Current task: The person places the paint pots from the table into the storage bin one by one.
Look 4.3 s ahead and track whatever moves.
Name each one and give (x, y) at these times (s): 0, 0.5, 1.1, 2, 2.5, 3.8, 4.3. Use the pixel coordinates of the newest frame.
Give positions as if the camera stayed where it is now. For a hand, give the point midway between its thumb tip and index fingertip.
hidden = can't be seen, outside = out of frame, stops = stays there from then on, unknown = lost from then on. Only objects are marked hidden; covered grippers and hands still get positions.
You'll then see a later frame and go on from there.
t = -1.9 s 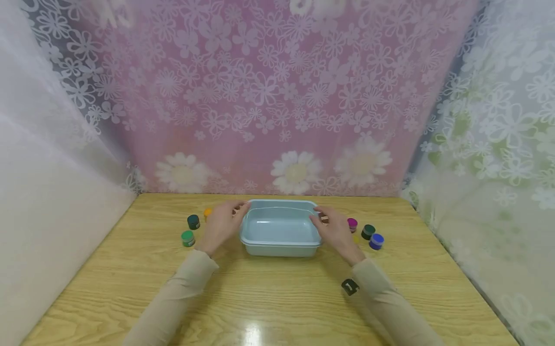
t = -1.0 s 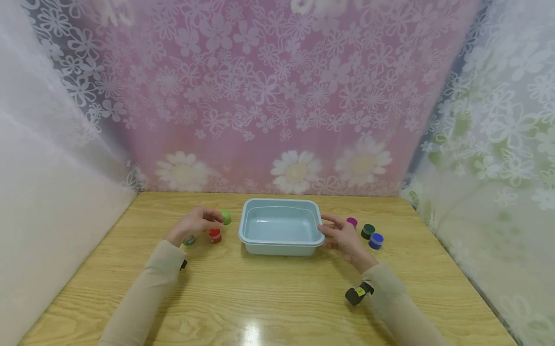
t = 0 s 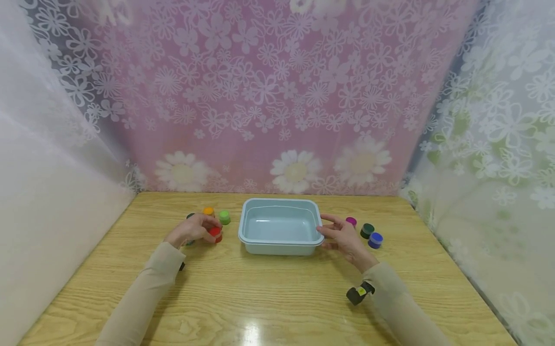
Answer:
red paint pot: (216, 235) (219, 229) (234, 212) (265, 210) (281, 214) (298, 226) (300, 225)
left hand: (226, 232) (228, 226) (244, 210) (274, 207) (291, 215) (306, 225) (306, 223)

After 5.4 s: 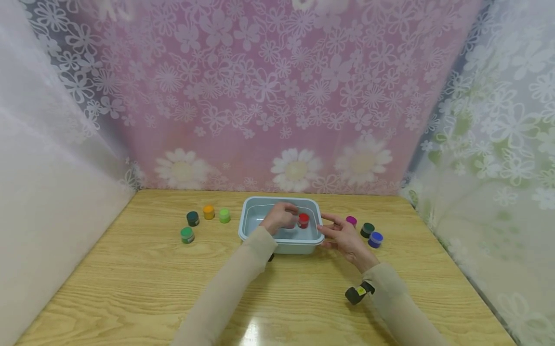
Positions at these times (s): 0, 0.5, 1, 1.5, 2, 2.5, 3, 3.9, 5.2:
emerald green paint pot: (187, 235) (187, 235) (187, 235) (187, 235) (187, 235) (187, 235) (187, 235) (187, 234) (211, 218)
left hand: (306, 214) (302, 211) (284, 204) (264, 202) (244, 205) (220, 209) (205, 215) (198, 232) (221, 214)

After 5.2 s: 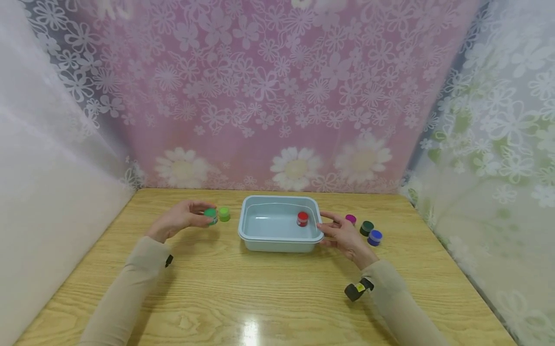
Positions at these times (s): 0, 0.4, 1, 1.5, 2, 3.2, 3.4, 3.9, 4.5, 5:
emerald green paint pot: (211, 216) (225, 211) (249, 209) (267, 212) (278, 216) (300, 226) (299, 227) (301, 228) stops
left hand: (221, 213) (235, 209) (258, 207) (276, 211) (287, 214) (308, 225) (307, 226) (308, 227) (307, 225) (307, 222)

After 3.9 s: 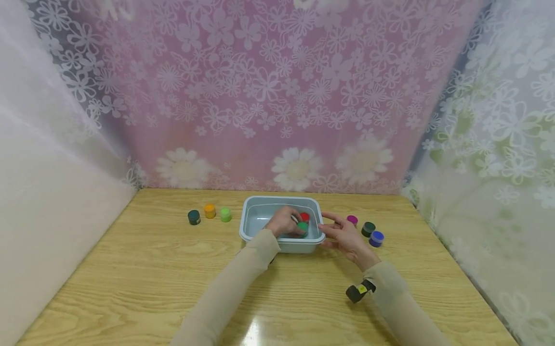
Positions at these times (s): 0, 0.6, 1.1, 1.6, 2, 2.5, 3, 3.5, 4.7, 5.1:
left hand: (309, 228) (309, 226) (308, 223) (297, 213) (277, 207) (258, 202) (243, 203) (233, 205) (235, 215) (235, 210)

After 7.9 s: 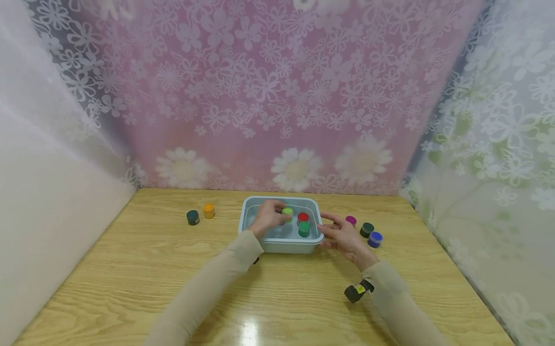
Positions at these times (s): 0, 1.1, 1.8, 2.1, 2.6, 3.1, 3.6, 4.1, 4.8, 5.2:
left hand: (296, 212) (295, 221) (296, 219) (297, 219) (295, 216) (293, 211) (286, 207) (271, 204) (245, 203) (224, 202)

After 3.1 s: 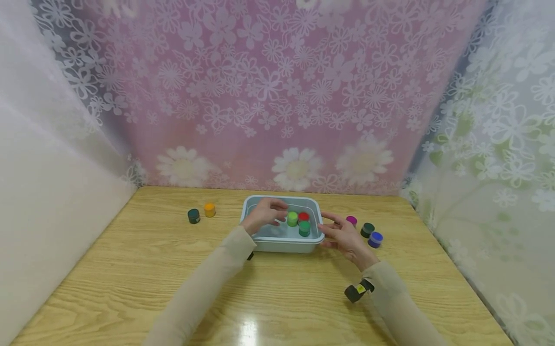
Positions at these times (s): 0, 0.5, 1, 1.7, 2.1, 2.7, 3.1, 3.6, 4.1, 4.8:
dark teal paint pot: (194, 216) (194, 216) (194, 216) (194, 216) (194, 216) (194, 216) (195, 216) (195, 216) (194, 215) (202, 208)
left hand: (294, 210) (286, 206) (272, 203) (246, 202) (225, 201) (206, 201) (203, 207) (202, 212) (204, 213) (212, 204)

